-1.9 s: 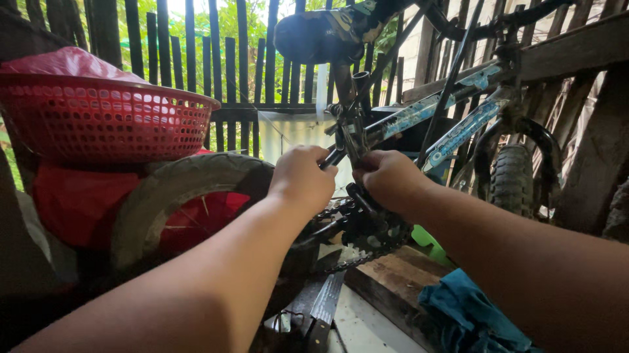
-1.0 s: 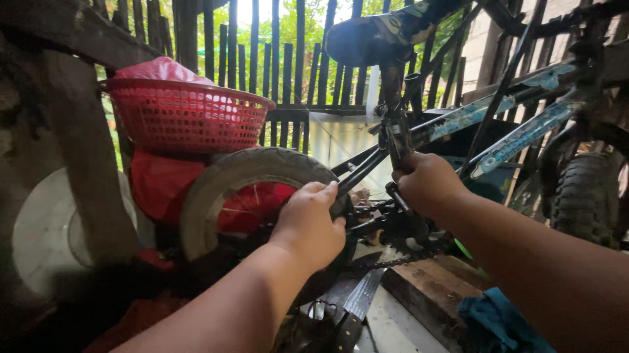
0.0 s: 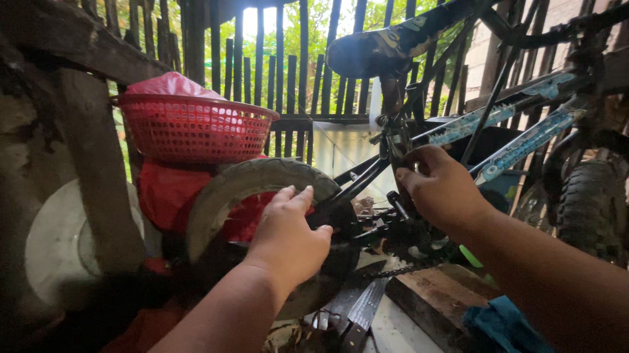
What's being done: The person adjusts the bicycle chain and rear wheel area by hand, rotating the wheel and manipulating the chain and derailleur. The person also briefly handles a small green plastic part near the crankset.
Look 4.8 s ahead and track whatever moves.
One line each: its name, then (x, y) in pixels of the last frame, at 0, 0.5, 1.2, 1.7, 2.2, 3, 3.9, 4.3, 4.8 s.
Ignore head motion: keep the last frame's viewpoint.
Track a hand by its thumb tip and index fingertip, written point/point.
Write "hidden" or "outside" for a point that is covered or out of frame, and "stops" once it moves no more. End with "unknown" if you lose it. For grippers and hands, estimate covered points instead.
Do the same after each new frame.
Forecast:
left hand: (326, 228)/(306, 185) (327, 205)/(316, 180) (397, 138)/(383, 121) (395, 132)/(393, 110) (385, 139)/(375, 109) (338, 187)/(338, 179) (257, 231)/(257, 223) (263, 236)/(264, 227) (260, 241)/(261, 235)
right hand: (399, 170)/(407, 160) (399, 178)/(406, 168) (443, 194)/(440, 193) (458, 206)/(459, 210) (465, 216)/(468, 218) (455, 215)/(448, 208) (450, 240)/(447, 235) (450, 239)/(444, 242) (456, 230)/(449, 225)

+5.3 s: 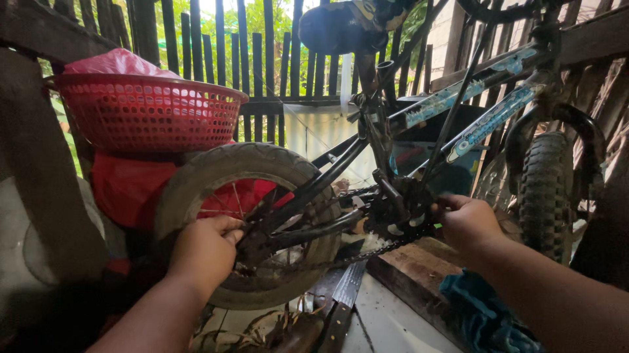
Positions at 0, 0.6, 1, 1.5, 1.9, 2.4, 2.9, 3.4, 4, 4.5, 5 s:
small blue and black bicycle: (381, 147) (378, 146) (380, 145) (376, 138) (373, 135) (377, 138) (395, 140) stops
left hand: (240, 234)/(240, 226) (248, 223)/(242, 213) (313, 176)/(310, 170) (370, 117)/(354, 93) (366, 111)/(359, 92) (370, 118)/(347, 89) (360, 183)/(331, 148) (386, 221)/(354, 180) (401, 238)/(366, 176) (411, 264)/(375, 187) (426, 226)/(399, 141)
right hand: (433, 205)/(428, 202) (433, 198)/(433, 186) (427, 178)/(431, 170) (432, 193)/(438, 175) (453, 201)/(456, 197) (463, 220)/(463, 208) (480, 248)/(477, 238) (523, 272)/(523, 251) (542, 258)/(535, 235) (529, 272)/(523, 248) (527, 242)/(517, 215)

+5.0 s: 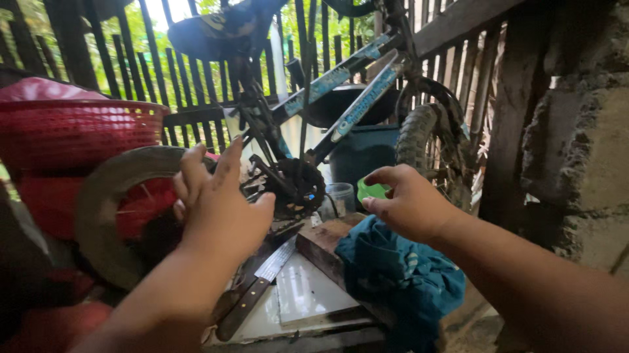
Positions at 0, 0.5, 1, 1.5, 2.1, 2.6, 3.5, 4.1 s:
left hand: (271, 199)/(239, 137) (260, 161)/(242, 127) (265, 153)/(242, 118) (269, 153)/(235, 86) (247, 260)/(197, 159) outside unknown
right hand: (364, 202)/(366, 183) (389, 190)/(392, 172) (382, 180)/(385, 156) (340, 168)/(344, 107) (300, 306)/(311, 201) outside unknown

